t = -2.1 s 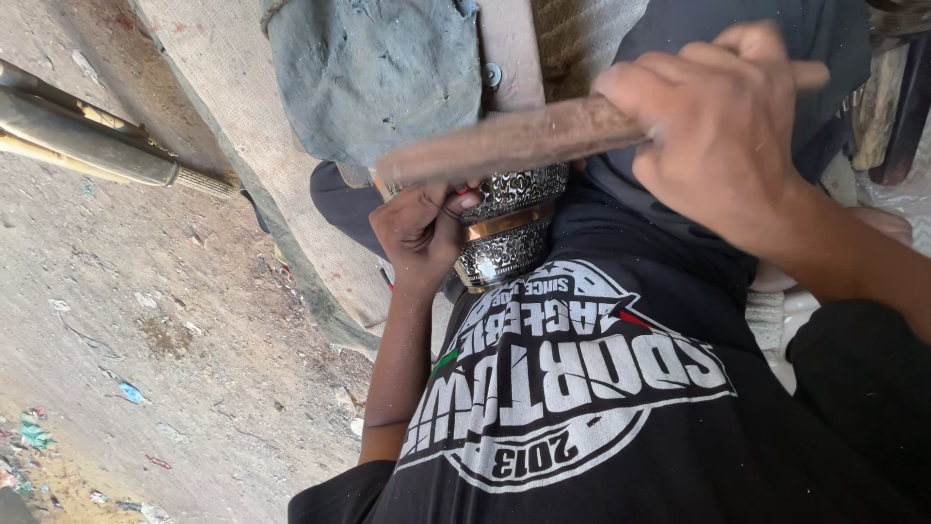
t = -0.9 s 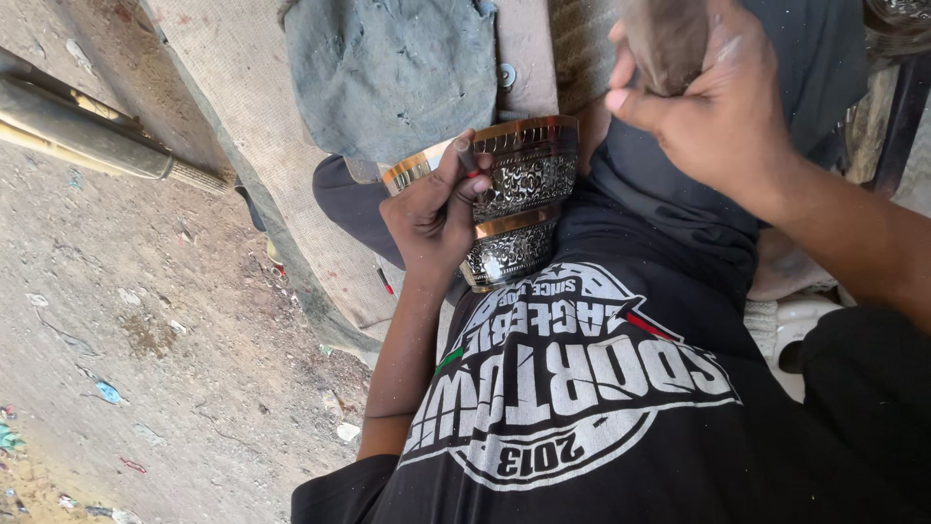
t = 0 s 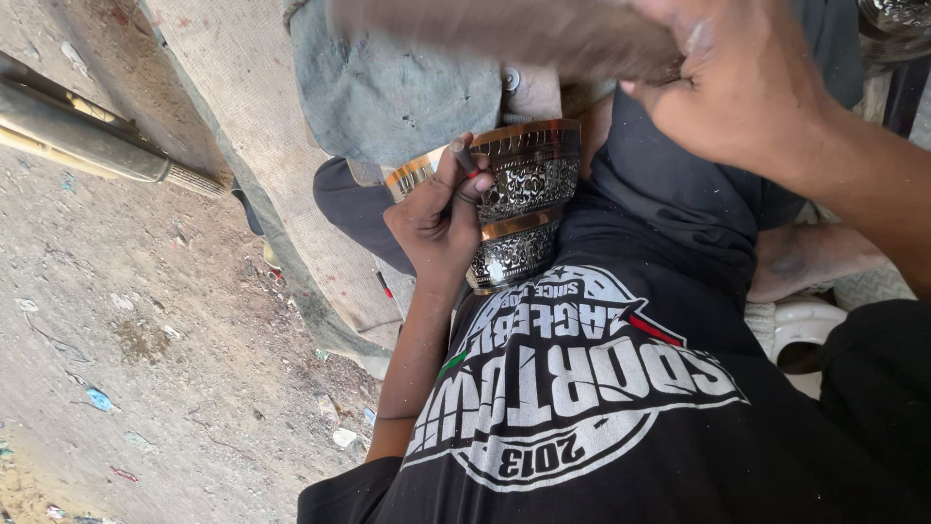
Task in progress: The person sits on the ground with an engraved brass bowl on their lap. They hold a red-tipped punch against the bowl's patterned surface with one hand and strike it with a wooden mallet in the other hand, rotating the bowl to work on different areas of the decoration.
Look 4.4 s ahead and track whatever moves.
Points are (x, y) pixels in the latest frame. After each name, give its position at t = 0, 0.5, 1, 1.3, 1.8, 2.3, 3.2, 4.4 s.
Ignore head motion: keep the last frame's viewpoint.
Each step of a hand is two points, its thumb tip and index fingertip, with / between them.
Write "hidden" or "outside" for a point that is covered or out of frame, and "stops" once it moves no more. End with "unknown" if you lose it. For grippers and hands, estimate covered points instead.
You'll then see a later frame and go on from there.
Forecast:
wooden mallet stick: (567, 32) (602, 87) (589, 84) (610, 42) (634, 87) (643, 173) (690, 158) (658, 148)
red-tipped metal punch: (465, 159) (469, 162) (473, 152) (478, 150) (524, 144) (533, 167) (515, 170) (500, 167)
left hand: (481, 171)/(464, 135) (482, 171)/(464, 134) (489, 168)/(473, 132) (487, 166)/(477, 133) (499, 166)/(538, 121) (501, 170)/(550, 154) (486, 185)/(525, 160) (462, 183)/(510, 152)
right hand: (656, 65)/(639, 43) (637, 84)/(615, 38) (628, 97)/(614, 65) (622, 107)/(616, 70) (650, 150)/(686, 118) (669, 198)/(690, 160) (662, 226)/(670, 185) (639, 199)/(657, 169)

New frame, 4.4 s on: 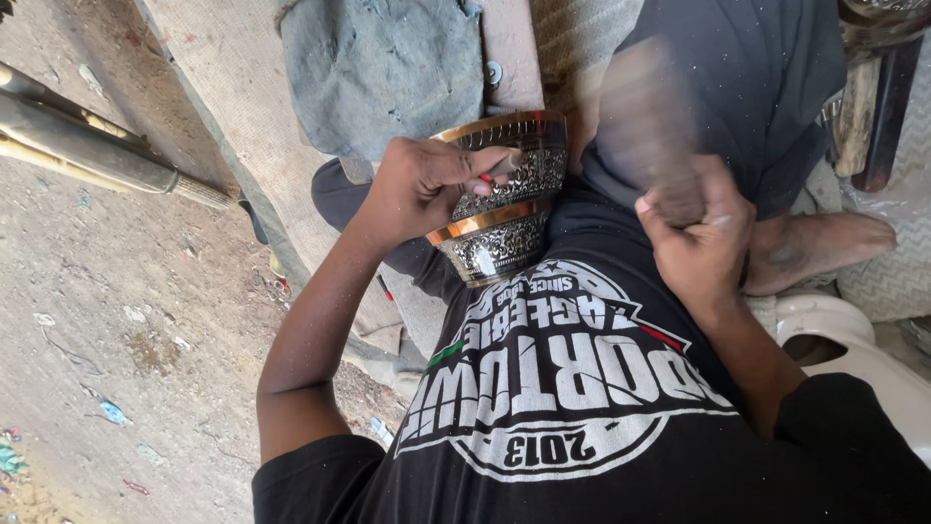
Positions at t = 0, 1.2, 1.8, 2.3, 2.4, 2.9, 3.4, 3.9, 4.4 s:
wooden mallet stick: (658, 146) (603, 154) (592, 162) (677, 119) (598, 163) (622, 153) (643, 131) (642, 160) (643, 163)
red-tipped metal punch: (499, 169) (500, 158) (494, 161) (505, 157) (503, 160) (522, 181) (527, 169) stops
left hand: (463, 186)/(508, 153) (479, 182)/(502, 166) (473, 180)/(499, 164) (478, 181)/(503, 166) (480, 177)/(507, 164) (493, 195)/(530, 175) (493, 179)/(536, 149) stops
right hand: (640, 197)/(657, 166) (639, 179)/(654, 154) (631, 189)/(642, 155) (634, 189)/(652, 159) (638, 186)/(650, 161) (687, 197)/(675, 147) (700, 175)/(697, 137) (679, 191)/(693, 152) (680, 202)/(674, 169)

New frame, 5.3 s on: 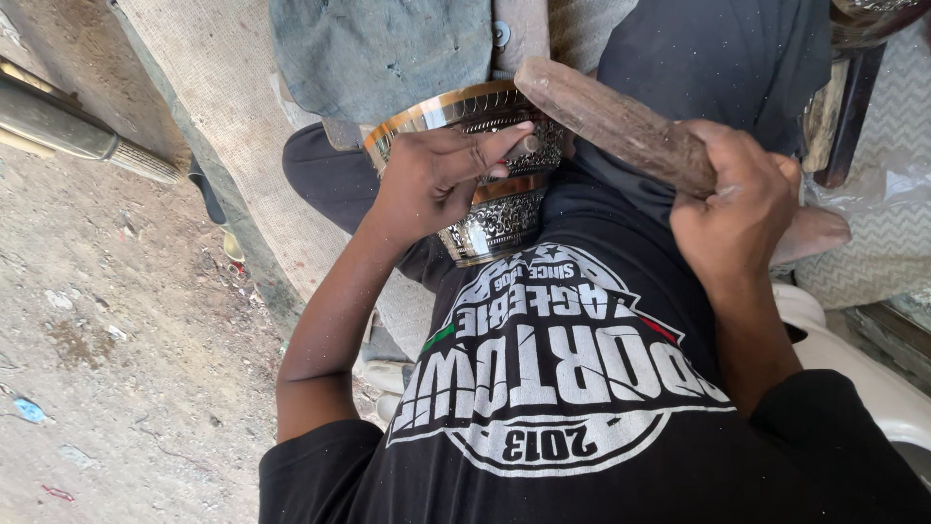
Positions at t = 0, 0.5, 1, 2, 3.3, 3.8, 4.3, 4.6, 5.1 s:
wooden mallet stick: (637, 135) (765, 104) (605, 153) (592, 156) (610, 116) (616, 98) (585, 79) (573, 93) (537, 125)
red-tipped metal punch: (515, 151) (498, 157) (489, 158) (491, 158) (450, 153) (452, 168) (447, 176) (440, 180) (436, 189)
left hand: (487, 166)/(530, 125) (485, 175)/(500, 137) (486, 173)/(499, 135) (468, 176)/(501, 132) (453, 166)/(449, 124) (454, 178)/(448, 141) (441, 190)/(448, 149) (439, 189)/(440, 151) (432, 193)/(441, 165)
right hand: (693, 179)/(688, 139) (658, 158)/(693, 121) (664, 179)/(658, 136) (628, 181)/(640, 132) (665, 120)/(654, 94) (654, 105)/(633, 70) (640, 116)/(610, 82) (600, 119)/(585, 60) (575, 113)/(559, 87)

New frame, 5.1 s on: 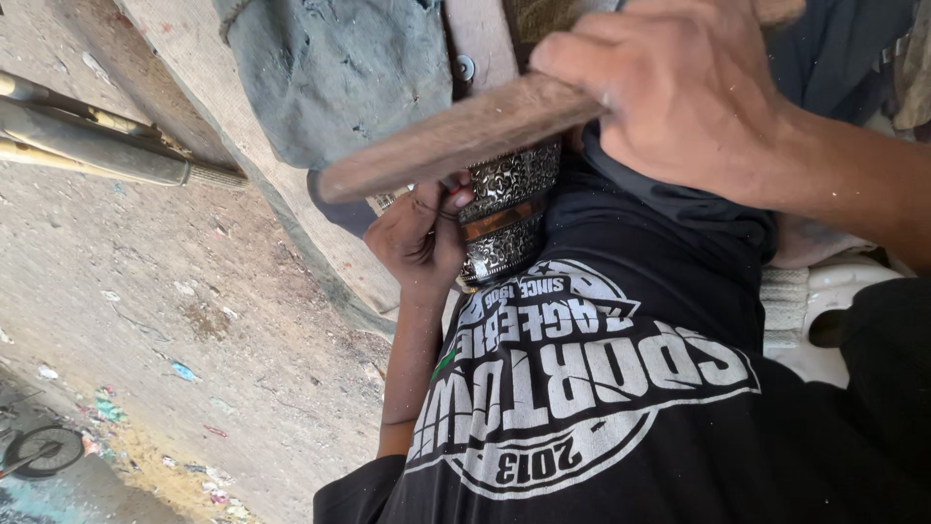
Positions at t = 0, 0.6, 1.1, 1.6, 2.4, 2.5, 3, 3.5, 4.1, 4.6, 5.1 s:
wooden mallet stick: (545, 105) (617, 15) (502, 46) (492, 65) (471, 33) (520, 92) (549, 20) (596, 48) (601, 47) (557, 34) (561, 8)
red-tipped metal punch: (452, 183) (446, 168) (446, 171) (450, 167) (461, 160) (468, 169) (467, 162) (443, 164) (455, 146) (454, 145) (462, 147)
left hand: (452, 185)/(452, 162) (466, 174)/(435, 146) (464, 170)/(431, 145) (468, 165)/(432, 141) (475, 165)/(449, 142) (476, 163)/(449, 141) (478, 160)/(450, 132) (473, 162)/(435, 131) (457, 160)/(444, 119) (465, 150)/(439, 117) (470, 153)/(442, 121)
right hand: (588, 83)/(562, 61) (590, 59)/(592, 50) (580, 50)/(575, 13) (571, 58)/(549, 28) (586, 61)/(546, 37) (590, 61)/(550, 39) (662, 31)/(651, 12) (664, 47)/(625, 18) (641, 54)/(638, 30) (614, 38)/(618, 8) (613, 43)/(588, 12)

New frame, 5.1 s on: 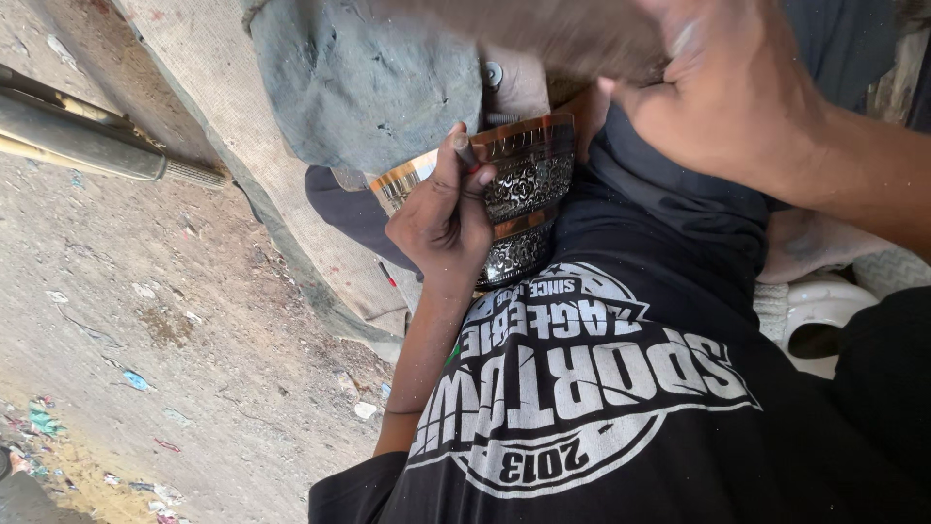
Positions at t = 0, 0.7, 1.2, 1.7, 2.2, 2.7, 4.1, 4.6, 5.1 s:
wooden mallet stick: (575, 29) (587, 82) (615, 62) (607, 5) outside (606, 3) (588, 24) (602, 37) outside
red-tipped metal punch: (467, 154) (483, 160) (473, 143) (332, 156) (336, 156) (322, 115) (335, 116) (342, 70) (521, 108)
engraved brass bowl: (496, 196) (496, 196) (496, 196) (496, 196) (457, 178) (459, 165) (472, 159) (476, 165) (483, 185)
left hand: (474, 161)/(452, 127) (487, 156)/(467, 123) (483, 152)/(459, 114) (369, 157)/(315, 131) (327, 142)/(290, 127) (341, 111)/(291, 91) (369, 112)/(300, 88) (376, 81)/(313, 50) (513, 141)/(514, 76)
right hand: (620, 66)/(600, 35) (640, 72)/(616, 41) (660, 56)/(644, 36) (634, 72)/(651, 29) (568, 70)/(581, 61) (599, 36)/(594, 76) (567, 78)/(563, 62) (586, 92)/(585, 87) (643, 94)/(682, 13)

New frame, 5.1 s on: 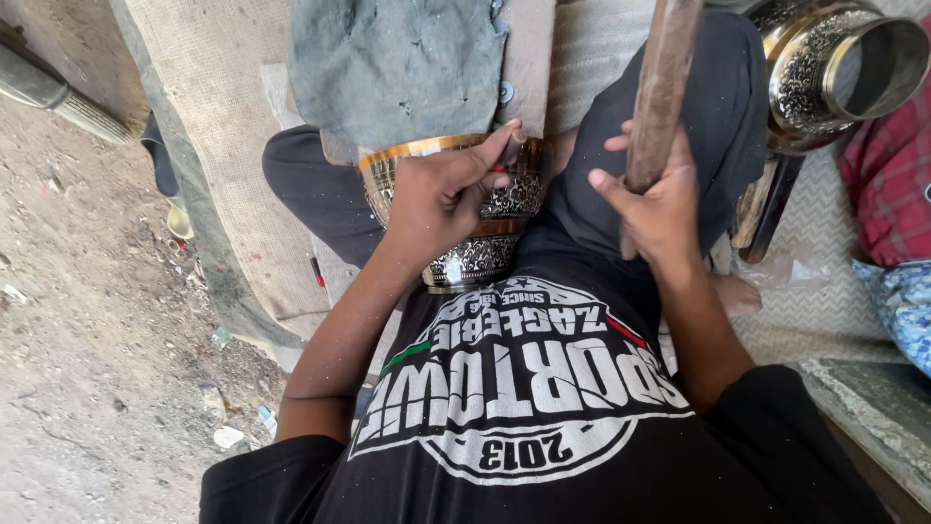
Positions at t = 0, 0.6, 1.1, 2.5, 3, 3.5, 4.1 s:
wooden mallet stick: (655, 102) (643, 96) (582, 144) (604, 115) (699, 15) (705, 26) (590, 99)
left hand: (491, 180)/(511, 125) (487, 192)/(511, 144) (469, 192)/(503, 148) (483, 180)/(500, 142) (492, 178)/(500, 133) (498, 179)/(510, 136) (498, 179)/(517, 129)
right hand: (595, 174)/(633, 122) (644, 175)/(640, 135) (630, 168)/(632, 128) (673, 145)/(657, 111) (618, 89)/(630, 44) (619, 113)/(619, 81) (626, 134)/(633, 100)

